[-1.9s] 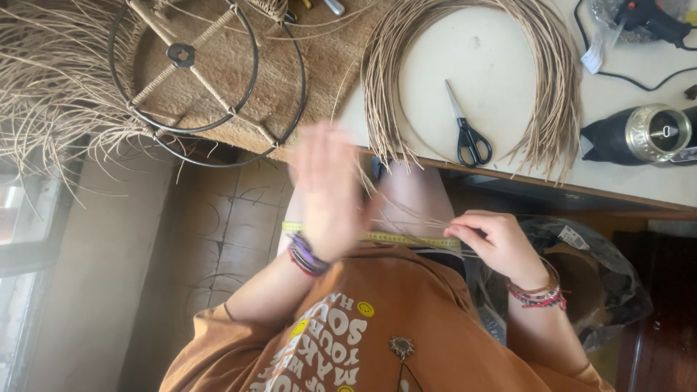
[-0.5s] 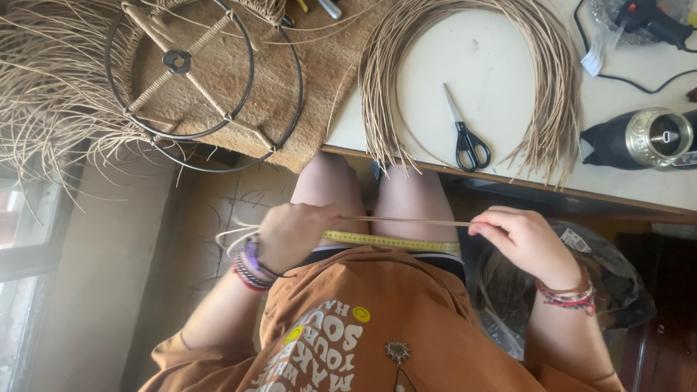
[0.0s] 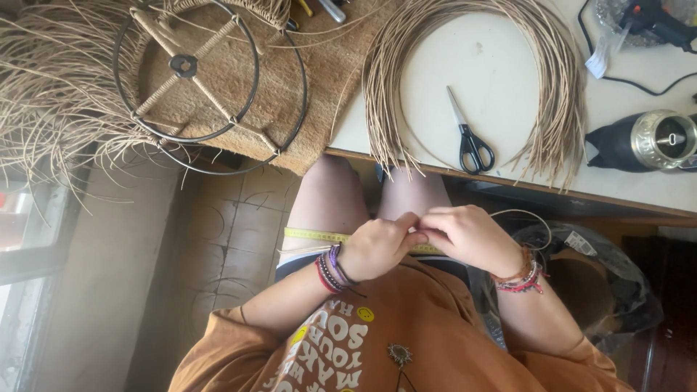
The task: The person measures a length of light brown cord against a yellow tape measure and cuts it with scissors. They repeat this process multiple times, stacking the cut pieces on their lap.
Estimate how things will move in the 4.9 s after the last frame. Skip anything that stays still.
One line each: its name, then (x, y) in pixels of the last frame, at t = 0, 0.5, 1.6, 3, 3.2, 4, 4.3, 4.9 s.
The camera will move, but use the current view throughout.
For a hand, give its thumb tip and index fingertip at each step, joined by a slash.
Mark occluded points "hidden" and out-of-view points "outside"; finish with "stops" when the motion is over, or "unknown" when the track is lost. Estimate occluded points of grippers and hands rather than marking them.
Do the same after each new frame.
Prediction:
black-handled scissors: (466, 134) (467, 132) (417, 236) (470, 155) (476, 133) (469, 133) stops
small bunch of light brown cords: (412, 230) (382, 212) (394, 215) (395, 215) (402, 228) (389, 187) (393, 192) (369, 200)
left hand: (422, 236)/(413, 228) (382, 215)/(377, 228) (398, 216)/(399, 235) (398, 219)/(401, 240) (406, 231)/(406, 251) (385, 181)/(404, 182) (391, 186)/(409, 182) (316, 163)/(342, 169)
right hand: (423, 234)/(425, 236) (467, 159)/(481, 142) (405, 271)/(405, 247) (453, 185)/(464, 163) (481, 152)/(492, 136) (406, 208)/(398, 216) (396, 205)/(391, 211) (411, 229)/(406, 231)

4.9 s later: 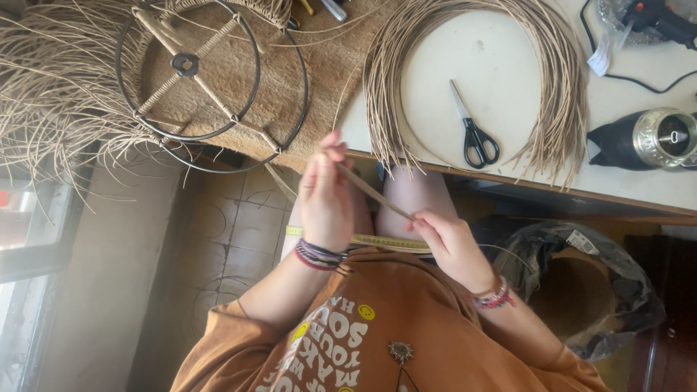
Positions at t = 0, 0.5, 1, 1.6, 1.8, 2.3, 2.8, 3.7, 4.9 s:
black-handled scissors: (469, 127) (469, 127) (469, 127) (469, 127) (469, 127) (469, 127) (474, 130) (439, 239) (460, 185)
small bunch of light brown cords: (372, 194) (399, 225) (370, 212) (397, 228) (386, 214) (403, 233) (396, 211) (383, 192) (395, 203)
left hand: (320, 156)/(345, 162) (425, 246)/(428, 202) (278, 209)/(289, 207) (379, 228)/(381, 229) (341, 216)/(340, 215) (418, 270)/(421, 188) (395, 218)/(391, 222) (382, 197)/(382, 204) (390, 212)/(393, 231)
right hand: (414, 223)/(410, 225) (428, 231)/(424, 236) (481, 236)/(482, 241) (440, 236)/(452, 238) (476, 226)/(472, 228) (432, 236)/(418, 227) (476, 154)/(487, 138) (449, 278)/(424, 255) (441, 213)/(447, 199)

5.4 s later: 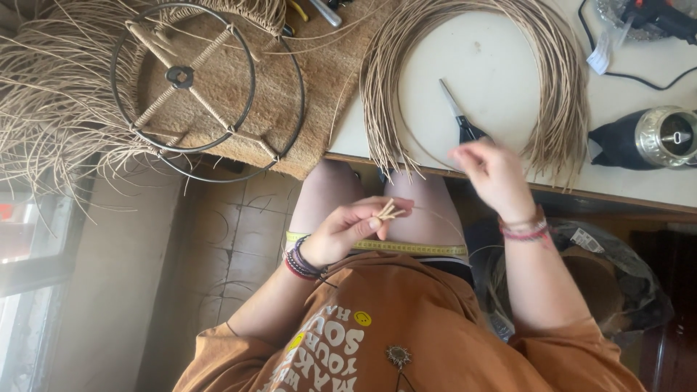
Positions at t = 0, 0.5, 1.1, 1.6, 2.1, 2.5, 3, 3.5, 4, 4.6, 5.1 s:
small bunch of light brown cords: (386, 213) (385, 185) (405, 192) (407, 201) (396, 208) (366, 212) (406, 228) (368, 222) (386, 224) (409, 216) (387, 201)
left hand: (381, 220)/(386, 240) (380, 180)/(401, 186) (406, 193)/(422, 199) (420, 203)/(434, 194) (376, 175)/(397, 203) (303, 161)/(257, 129) (395, 232)/(396, 233) (324, 248)/(321, 199) (357, 230)/(356, 227) (407, 223)/(402, 232) (383, 207)/(380, 217)
right hand: (454, 154)/(453, 151) (399, 212)/(395, 215) (398, 208)/(393, 205) (412, 222)/(407, 236) (422, 227)/(420, 240) (469, 245)/(446, 232) (449, 234)/(434, 225) (455, 235)/(465, 240) (476, 226)/(456, 208) (443, 201)/(438, 198) (471, 150)/(484, 130)

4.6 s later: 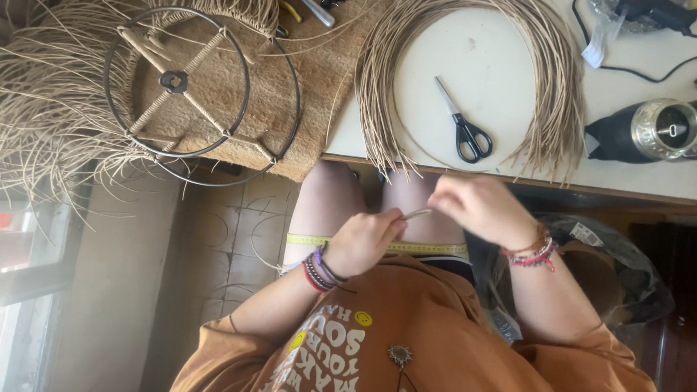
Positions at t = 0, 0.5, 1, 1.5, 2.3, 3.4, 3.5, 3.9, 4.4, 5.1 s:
black-handled scissors: (461, 123) (465, 125) (448, 247) (422, 226) (460, 122) (446, 122) stops
small bunch of light brown cords: (405, 217) (382, 203) (375, 198) (392, 217) (398, 227) (380, 177) (381, 177) (372, 206) (355, 217) (368, 222)
left hand: (403, 224)/(398, 233) (379, 208)/(376, 218) (372, 202)/(369, 212) (389, 225)/(379, 229) (390, 233)/(390, 254) (378, 183)/(401, 191) (382, 183)/(399, 196) (333, 150)/(355, 165) (279, 172)/(235, 144) (292, 223)/(279, 224)
right hand: (438, 201)/(433, 198) (465, 150)/(478, 130) (457, 283)/(443, 246) (417, 255)/(412, 237) (469, 145)/(476, 125) (385, 213)/(384, 217) (384, 213)/(383, 219) (384, 216)/(377, 229) (461, 243)/(440, 230) (472, 237)/(485, 243)

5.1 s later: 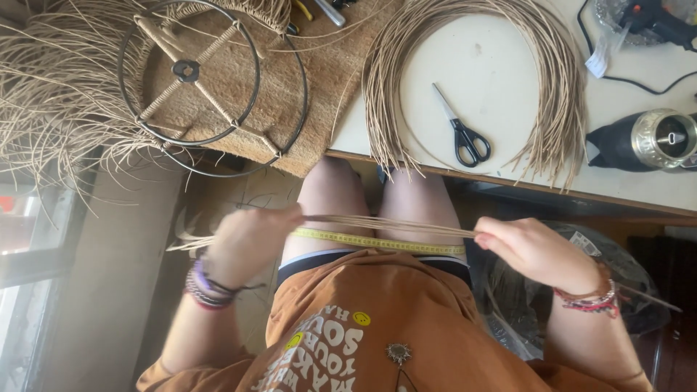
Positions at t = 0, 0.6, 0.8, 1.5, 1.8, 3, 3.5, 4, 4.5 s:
black-handled scissors: (458, 127) (458, 127) (458, 127) (461, 127) (472, 118) (423, 226) (466, 181) (464, 125) (464, 125)
small bunch of light brown cords: (376, 223) (406, 231) (390, 227) (396, 203) (384, 191) (402, 224) (385, 212) (380, 215) (370, 168)
left hand: (300, 221)/(287, 222) (403, 239)/(394, 239) (370, 232)/(361, 235) (394, 210)/(389, 219) (378, 198)/(376, 209) (394, 230)/(395, 248) (381, 217)/(381, 243) (378, 219)/(378, 245) (367, 168)/(378, 186)
right hand: (479, 242)/(492, 249) (438, 231)/(418, 221) (471, 227)/(451, 213) (470, 148)/(481, 125) (475, 145)/(490, 124) (431, 255)/(414, 257) (446, 208)/(450, 176) (462, 160)/(453, 154) (411, 217)/(403, 238)

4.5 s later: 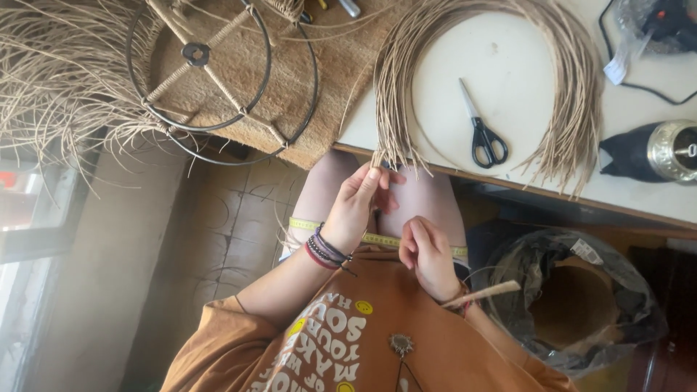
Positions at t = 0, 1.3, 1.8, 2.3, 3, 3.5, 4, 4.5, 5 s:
small bunch of light brown cords: (377, 169) (404, 171) (409, 177) (379, 199) (370, 239) (367, 209) (390, 229) (406, 235) (390, 198)
left hand: (373, 169)/(384, 187) (399, 171)/(421, 182) (407, 177)/(430, 192) (320, 122)/(342, 138) (415, 260)/(414, 225) (300, 216)/(295, 217) (379, 234)/(371, 235) (425, 256)/(426, 214) (389, 208)/(387, 208)
right hand: (416, 219)/(407, 240) (419, 217)/(409, 218) (419, 215)/(405, 222) (407, 223)/(404, 242) (419, 243)/(426, 259) (469, 234)/(483, 238) (460, 235)/(440, 219) (429, 238)/(414, 229) (480, 157)/(493, 134)

